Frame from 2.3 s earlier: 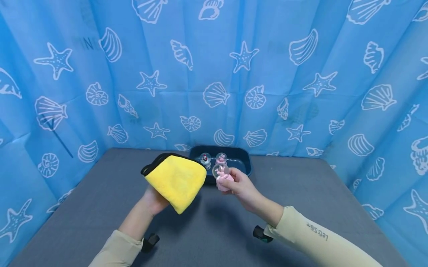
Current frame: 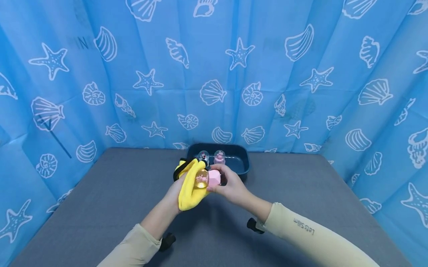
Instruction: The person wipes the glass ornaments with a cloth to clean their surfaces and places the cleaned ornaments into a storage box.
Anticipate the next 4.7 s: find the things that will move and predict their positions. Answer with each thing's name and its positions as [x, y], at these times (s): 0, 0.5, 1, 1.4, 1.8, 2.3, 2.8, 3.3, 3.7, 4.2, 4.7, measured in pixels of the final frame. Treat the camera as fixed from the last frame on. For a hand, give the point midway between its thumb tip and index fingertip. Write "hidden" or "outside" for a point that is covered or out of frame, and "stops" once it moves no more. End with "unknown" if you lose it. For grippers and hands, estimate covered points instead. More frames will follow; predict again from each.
yellow cloth with black trim: [190, 184] [202, 182] [198, 180] [200, 178] [193, 180] [199, 182] [198, 184] [194, 186] [196, 182] [202, 183] [201, 181]
glass globe ornament with pink base: [208, 179] [212, 175] [215, 172] [216, 174] [210, 180] [215, 178] [211, 183] [208, 184] [213, 175] [217, 180] [214, 180]
left hand: [203, 168] [206, 169] [201, 167] [202, 165] [205, 165] [206, 168] [208, 172] [210, 175] [202, 167] stops

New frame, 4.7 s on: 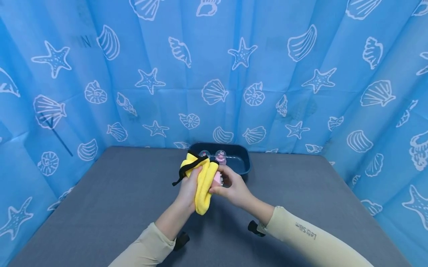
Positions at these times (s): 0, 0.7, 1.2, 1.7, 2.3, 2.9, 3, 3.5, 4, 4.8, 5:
glass globe ornament with pink base: [215, 179] [212, 177] [215, 174] [216, 174] [226, 167] [224, 171] [228, 175] [224, 181] [218, 176] [219, 182] [217, 182]
left hand: [206, 167] [208, 170] [209, 168] [210, 167] [203, 165] [206, 166] [211, 169] [215, 172] [206, 166] [211, 173] [209, 172]
right hand: [213, 179] [215, 176] [219, 172] [218, 171] [228, 163] [223, 171] [222, 174] [217, 180] [219, 176] [218, 182] [217, 183]

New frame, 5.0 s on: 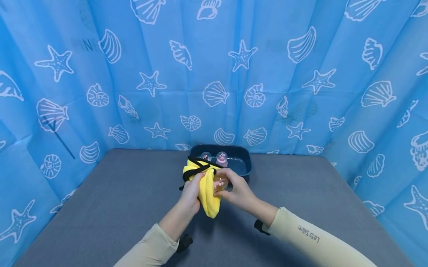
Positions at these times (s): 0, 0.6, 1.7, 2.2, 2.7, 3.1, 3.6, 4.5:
glass globe ornament with pink base: [219, 183] [223, 176] [226, 169] [232, 181] [223, 185] [223, 176] [228, 177] [227, 177]
left hand: [210, 173] [205, 168] [215, 178] [220, 175] [215, 172] [212, 169] [214, 171] [214, 173]
right hand: [219, 184] [225, 176] [231, 169] [228, 180] [224, 185] [228, 176] [229, 175] [231, 169]

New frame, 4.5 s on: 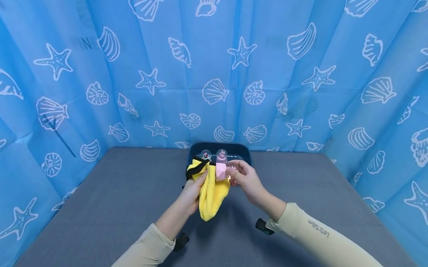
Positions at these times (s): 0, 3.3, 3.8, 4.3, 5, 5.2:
yellow cloth with black trim: [210, 188] hidden [189, 180] [199, 178] [205, 183] [195, 186]
glass globe ornament with pink base: [227, 174] [237, 159] stops
right hand: [231, 166] [240, 152] [233, 152] [221, 168] [222, 161] [216, 164]

